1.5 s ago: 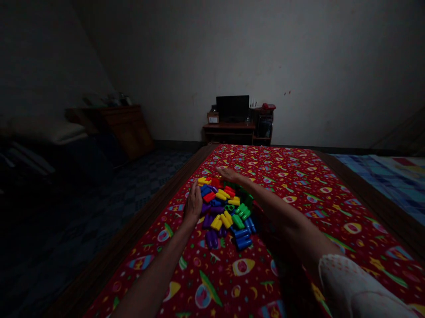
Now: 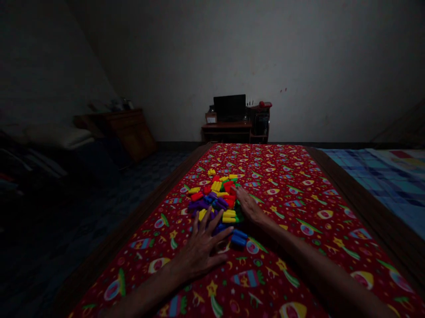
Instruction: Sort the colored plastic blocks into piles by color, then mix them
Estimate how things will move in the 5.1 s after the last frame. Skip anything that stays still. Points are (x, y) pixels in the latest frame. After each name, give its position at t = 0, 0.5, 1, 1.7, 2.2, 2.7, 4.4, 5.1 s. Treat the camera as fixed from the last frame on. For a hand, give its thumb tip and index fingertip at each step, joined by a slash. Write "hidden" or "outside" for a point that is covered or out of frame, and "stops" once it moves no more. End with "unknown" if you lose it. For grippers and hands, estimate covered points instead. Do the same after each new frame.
pile of colored plastic blocks: (216, 202) (221, 196) (213, 195) (216, 196) (213, 197) (213, 197) (244, 213) (251, 206)
left hand: (224, 252)/(233, 229) (221, 216)/(227, 202) (207, 224)/(198, 194) (191, 185)/(196, 180) (181, 185)/(185, 181) (187, 186)/(192, 183) (267, 170)/(267, 171) (235, 256)/(231, 211)
right hand: (237, 193)/(230, 188) (241, 193)/(237, 188) (227, 222)/(216, 210) (280, 199)/(274, 201) (288, 199)/(283, 199) (319, 197)/(314, 195) stops

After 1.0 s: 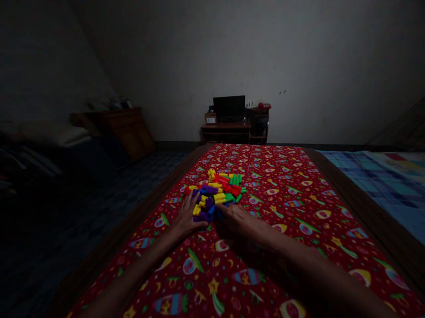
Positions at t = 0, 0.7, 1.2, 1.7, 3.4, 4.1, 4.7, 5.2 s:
pile of colored plastic blocks: (214, 195) (216, 196) (214, 197) (213, 197) (244, 213) (252, 206) (268, 196) (266, 199)
left hand: (207, 223)/(199, 193) (192, 185)/(196, 180) (181, 185)/(186, 181) (188, 185)/(192, 183) (267, 171)/(267, 171) (235, 255)/(232, 211) (270, 197)/(264, 173) (279, 181)/(283, 178)
right hand: (228, 222)/(217, 210) (280, 199)/(274, 201) (288, 199)/(283, 199) (318, 197)/(312, 196) stops

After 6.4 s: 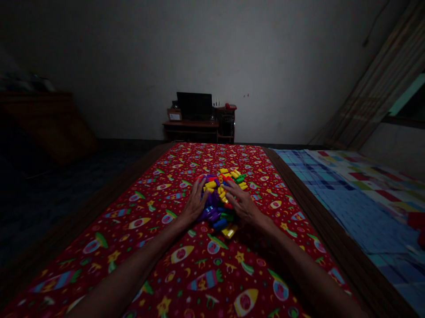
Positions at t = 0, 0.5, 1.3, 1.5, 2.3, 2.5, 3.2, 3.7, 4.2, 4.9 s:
yellow plastic block: hidden hidden (245, 167) (268, 172) stops
yellow plastic block: hidden hidden (243, 187) (243, 187) (244, 182) (261, 172) (267, 175) (267, 175) hidden hidden
yellow plastic block: hidden hidden (221, 176) (221, 176) (221, 176) (221, 176) (222, 176) (228, 176) (266, 169) (270, 177)
yellow plastic block: hidden hidden (223, 170) (223, 170) (223, 170) (223, 170) (223, 170) (223, 170) (223, 170) (237, 162)
left hand: (207, 191)/(206, 179) (193, 185)/(198, 181) stops

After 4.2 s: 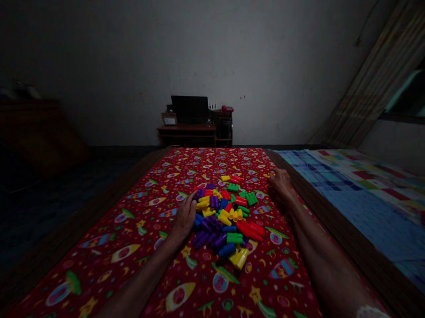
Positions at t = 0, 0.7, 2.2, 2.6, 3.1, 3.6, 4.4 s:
yellow plastic block: (272, 174) (278, 183) hidden hidden hidden hidden hidden
yellow plastic block: (225, 178) (240, 168) hidden hidden hidden hidden hidden
yellow plastic block: (217, 193) (217, 193) (255, 172) (267, 177) hidden hidden hidden
yellow plastic block: (203, 203) (203, 203) (203, 203) (203, 203) (205, 206) (264, 166) hidden
right hand: (270, 174)/(267, 171) (242, 171)/(239, 166) (254, 173)/(252, 171) (269, 172)/(267, 169) (205, 213)/(196, 201) (260, 167)/(264, 163) (250, 174)/(248, 177)

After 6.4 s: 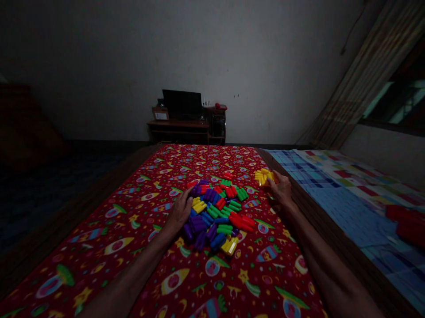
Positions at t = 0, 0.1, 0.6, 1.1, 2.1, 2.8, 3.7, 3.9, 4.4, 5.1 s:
yellow plastic block: (199, 207) (199, 207) (200, 206) (220, 187) (266, 170) hidden hidden hidden hidden hidden
yellow plastic block: (195, 201) (195, 201) (195, 201) (195, 201) (195, 201) (195, 201) (263, 177) (263, 178) (265, 177) hidden
right hand: (267, 178)/(269, 171) (270, 180)/(272, 175) (216, 200)/(210, 194) (218, 190)/(214, 189) (267, 168)/(263, 165) (224, 190)/(216, 189) (264, 177)/(260, 173) (265, 178)/(263, 174) (267, 181)/(265, 174) (273, 176)/(271, 177)

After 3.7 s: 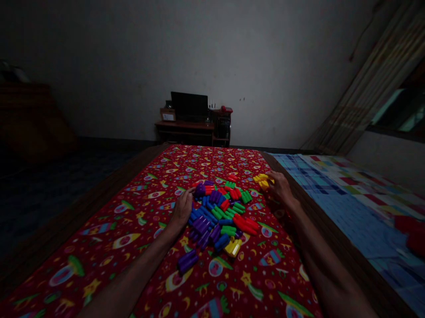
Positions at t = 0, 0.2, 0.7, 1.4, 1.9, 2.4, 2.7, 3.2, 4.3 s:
pile of colored plastic blocks: (218, 217) (218, 217) (218, 217) (218, 217) (218, 217) (218, 217) (218, 217) (220, 215) (212, 225)
yellow plastic block: (233, 248) (233, 248) (233, 248) (233, 248) (230, 247) (266, 179) (269, 180) hidden hidden
right hand: (269, 181)/(264, 176) (270, 182)/(268, 178) (271, 185)/(270, 178) (278, 180)/(275, 181) (231, 263)/(226, 252) (261, 178)/(261, 178) (269, 176)/(268, 175) (238, 193)/(234, 186) (244, 207)/(237, 198)

